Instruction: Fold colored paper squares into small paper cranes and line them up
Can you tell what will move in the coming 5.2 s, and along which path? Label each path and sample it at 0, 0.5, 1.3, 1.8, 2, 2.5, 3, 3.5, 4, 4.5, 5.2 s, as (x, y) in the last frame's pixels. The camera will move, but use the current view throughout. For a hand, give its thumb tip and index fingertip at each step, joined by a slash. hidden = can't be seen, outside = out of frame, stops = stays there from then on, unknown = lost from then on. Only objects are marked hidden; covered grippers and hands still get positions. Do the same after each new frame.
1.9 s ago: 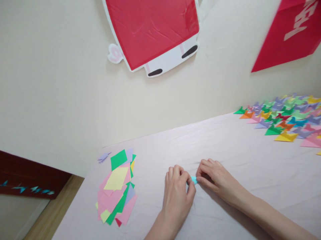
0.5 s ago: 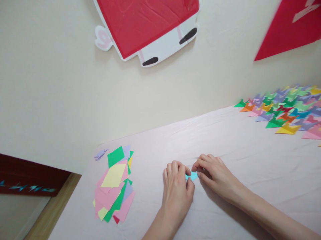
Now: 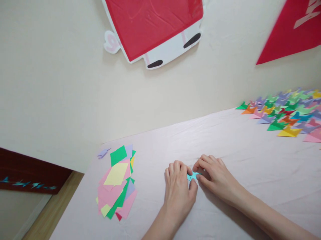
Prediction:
light blue origami paper: (193, 177) (192, 177) (187, 171) (188, 170) (188, 169) (193, 171) (198, 170) (193, 174) (192, 179) (195, 178) (193, 174)
left hand: (188, 180)/(192, 177) (184, 182)/(191, 175) (186, 175)/(190, 175) (186, 168)/(185, 172) (183, 165)/(183, 168) (189, 167)/(188, 173) (191, 174)/(192, 176) (186, 172)/(187, 170) (182, 182)/(191, 178) (188, 179)/(193, 179) (189, 170)/(191, 173)
right hand: (201, 175)/(195, 174) (202, 176)/(195, 176) (195, 171)/(195, 176) (192, 172)/(197, 179) (192, 172)/(198, 179) (194, 169)/(196, 175) (194, 172)/(194, 171) (197, 168)/(196, 171) (200, 177)/(196, 183) (202, 175)/(197, 179) (196, 168)/(197, 172)

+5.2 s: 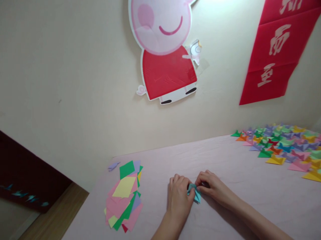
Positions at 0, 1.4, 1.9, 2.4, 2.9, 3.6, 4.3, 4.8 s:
light blue origami paper: (194, 192) (188, 181) (190, 187) (194, 192) (194, 192) (196, 193) (197, 191) (198, 190)
left hand: (190, 188)/(192, 190) (192, 183)/(184, 172) (186, 192)/(185, 179) (186, 195)/(190, 189) (187, 195)/(191, 195) (198, 210)/(197, 189) (206, 210)/(197, 188) (207, 209)/(197, 188)
right hand: (197, 186)/(197, 190) (194, 180)/(195, 183) (194, 187)/(189, 187) (195, 188)/(191, 190) (198, 190)/(192, 189) (194, 181)/(200, 189) (198, 183)/(201, 191) (198, 178)/(202, 190)

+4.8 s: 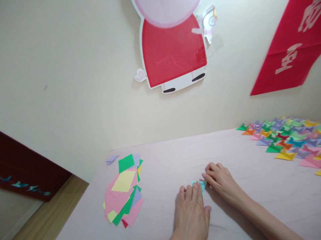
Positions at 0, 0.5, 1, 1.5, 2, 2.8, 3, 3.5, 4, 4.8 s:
light blue origami paper: (201, 185) (202, 185) (201, 188) (201, 190) (199, 188) (198, 187) (197, 194) (201, 199) (199, 197) (200, 196)
left hand: (211, 204)/(200, 183) (210, 204)/(199, 183) (211, 204)/(201, 184) (210, 206)/(200, 183) (207, 216)/(194, 188) (203, 209)/(191, 188) (199, 199)/(195, 196) (196, 207)/(201, 197) (197, 208)/(203, 198) (194, 191)/(198, 195)
right hand: (202, 173)/(206, 185) (203, 172)/(206, 180) (203, 178)/(199, 173) (204, 178)/(200, 169) (206, 175)/(198, 167) (209, 183)/(196, 180) (205, 186)/(197, 187) (205, 184)/(197, 183) (205, 196)/(204, 202) (205, 191)/(205, 195)

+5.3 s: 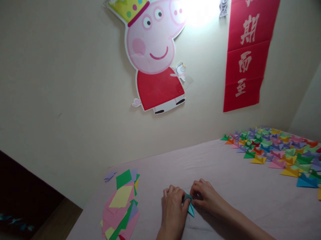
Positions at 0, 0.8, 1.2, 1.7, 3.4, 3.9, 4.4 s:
light blue origami paper: (190, 205) (190, 204) (190, 205) (190, 206) (186, 190) (186, 194) (185, 197)
right hand: (195, 200)/(193, 201) (193, 198)/(191, 199) (193, 200)/(190, 199) (191, 198)/(191, 198) (190, 181)/(192, 194) (187, 192)/(182, 189) (186, 190)/(185, 195)

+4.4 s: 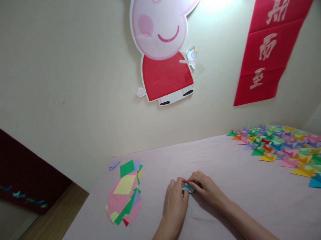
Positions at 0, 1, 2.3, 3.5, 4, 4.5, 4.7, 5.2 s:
left hand: (184, 189)/(187, 184) (204, 212)/(191, 188) (207, 211)/(191, 187) (206, 211)/(192, 186) (202, 211)/(192, 189) (199, 212)/(192, 189) stops
right hand: (189, 182)/(188, 187) (192, 180)/(189, 180) (192, 183)/(194, 186) (193, 176)/(197, 185) (191, 179)/(195, 184) (190, 179)/(193, 182) (191, 178)/(194, 182) (189, 179)/(193, 183)

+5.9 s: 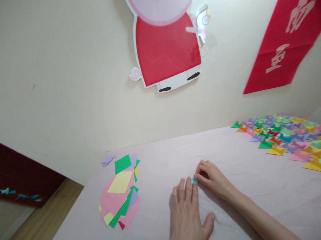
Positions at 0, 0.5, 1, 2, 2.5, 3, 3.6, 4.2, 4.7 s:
left hand: (206, 212)/(196, 183) (209, 212)/(196, 184) (208, 215)/(194, 185) (210, 215)/(196, 186) (210, 215)/(197, 187) (213, 211)/(197, 182) (198, 213)/(188, 186) (196, 213)/(186, 186) (214, 218)/(194, 184)
right hand: (194, 172)/(198, 178) (195, 172)/(196, 177) (196, 174)/(191, 163) (201, 171)/(193, 164) (201, 178)/(198, 184) (209, 184)/(196, 177) (209, 194)/(194, 182) (205, 190)/(192, 182) (205, 193)/(194, 182)

